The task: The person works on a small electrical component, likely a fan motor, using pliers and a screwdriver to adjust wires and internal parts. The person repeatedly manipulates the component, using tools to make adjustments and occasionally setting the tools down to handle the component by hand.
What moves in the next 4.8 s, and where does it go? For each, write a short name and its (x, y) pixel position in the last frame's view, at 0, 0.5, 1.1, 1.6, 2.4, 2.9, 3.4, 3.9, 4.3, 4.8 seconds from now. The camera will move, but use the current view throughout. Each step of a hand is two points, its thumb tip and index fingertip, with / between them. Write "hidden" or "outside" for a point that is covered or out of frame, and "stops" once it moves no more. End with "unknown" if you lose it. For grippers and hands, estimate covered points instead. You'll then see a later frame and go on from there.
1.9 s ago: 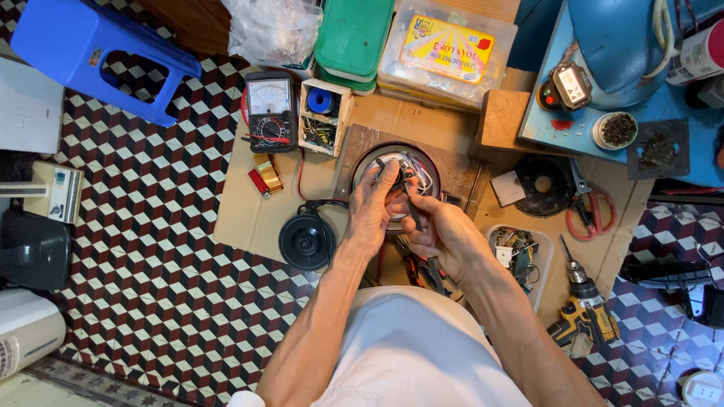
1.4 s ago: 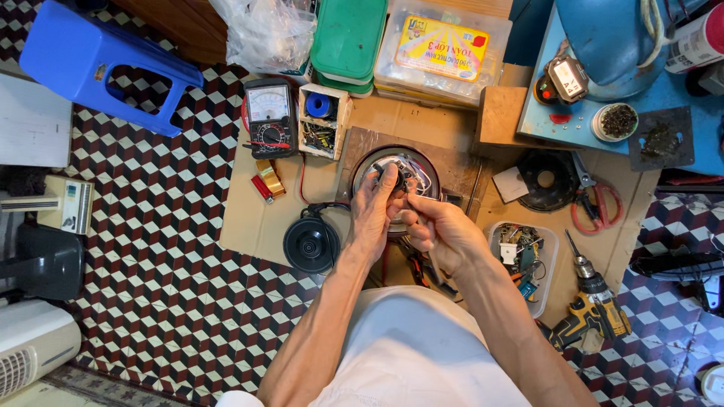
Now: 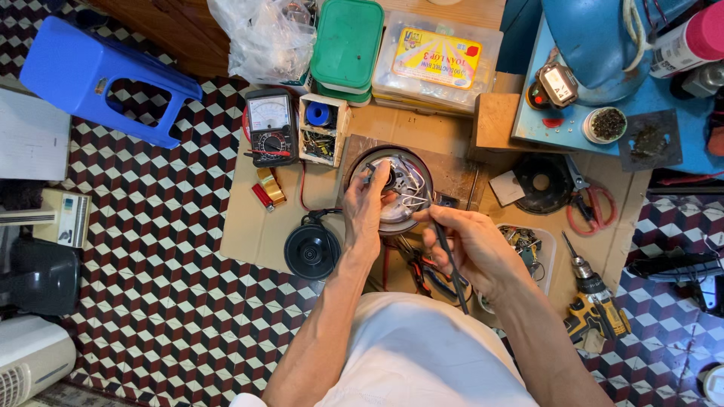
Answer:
round black wired connector: (385, 177) (393, 194) (398, 200) (395, 202) (433, 214) (466, 208) (467, 212) (467, 214) (462, 212) (459, 216)
long thin dark metal tool: (449, 260) (440, 255) (438, 267) (437, 267) (470, 271) (498, 271) stops
left hand: (384, 166)/(379, 169) (388, 183)/(390, 182) (389, 188)/(396, 189) (388, 187)/(397, 191) (426, 204)/(433, 201) (457, 205)/(448, 191) (461, 208)/(459, 197) (462, 209)/(460, 198) (459, 208)/(458, 197) (457, 214)/(454, 198)
right hand: (440, 211)/(420, 219) (432, 217)/(418, 211) (431, 225)/(418, 211) (430, 228)/(418, 211) (473, 237)/(463, 220) (501, 245)/(487, 227) (499, 241)/(487, 226) (497, 245)/(485, 230) (497, 245)/(484, 231) (492, 242)/(473, 240)

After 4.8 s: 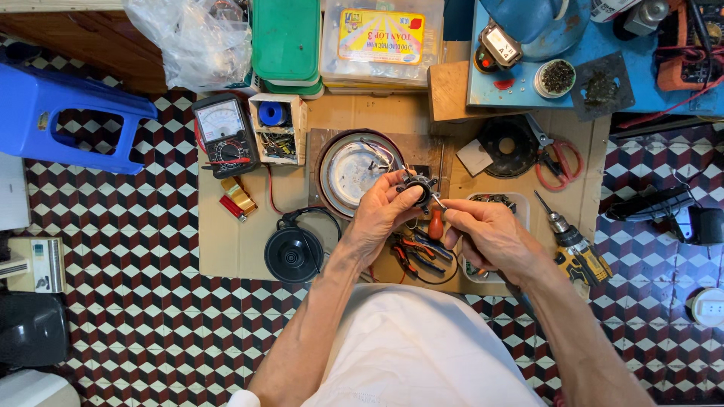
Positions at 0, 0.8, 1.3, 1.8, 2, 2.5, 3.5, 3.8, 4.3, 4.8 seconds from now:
round black wired connector: (417, 191) (409, 192) (407, 189) (405, 187) (406, 186) (395, 188) (370, 180) stops
long thin dark metal tool: (465, 235) (453, 264) (444, 257) (476, 244) (478, 229) (430, 243) (345, 269) stops
left hand: (414, 190)/(411, 175) (411, 195)/(412, 177) (413, 193)/(409, 172) (402, 184)/(407, 169) (404, 182)/(407, 168) (393, 198)/(395, 175) (360, 199)/(366, 168) (361, 196)/(368, 170) (364, 197)/(370, 174) (364, 199)/(369, 178)
right hand: (452, 212)/(435, 213) (426, 209)/(423, 232) (421, 201)/(419, 225) (458, 200)/(445, 209) (462, 196)/(452, 189) (392, 210)/(398, 174) (370, 189)/(374, 176) (371, 187)/(373, 173) (375, 188)/(377, 171) (376, 192)/(378, 175)

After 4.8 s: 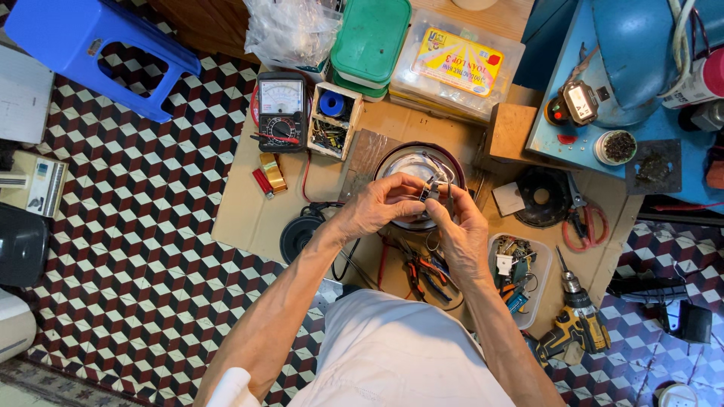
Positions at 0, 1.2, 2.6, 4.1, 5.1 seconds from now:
round black wired connector: (430, 194) (416, 193) (409, 190) (402, 188) (416, 191)
left hand: (418, 207)/(425, 189) (398, 180)/(414, 178) (403, 178)/(411, 172) (394, 172)/(408, 175) (410, 180)/(404, 182)
right hand: (432, 204)/(436, 188) (425, 205)/(433, 187) (438, 204)/(443, 183) (433, 214)/(428, 200) (426, 216)/(421, 200)

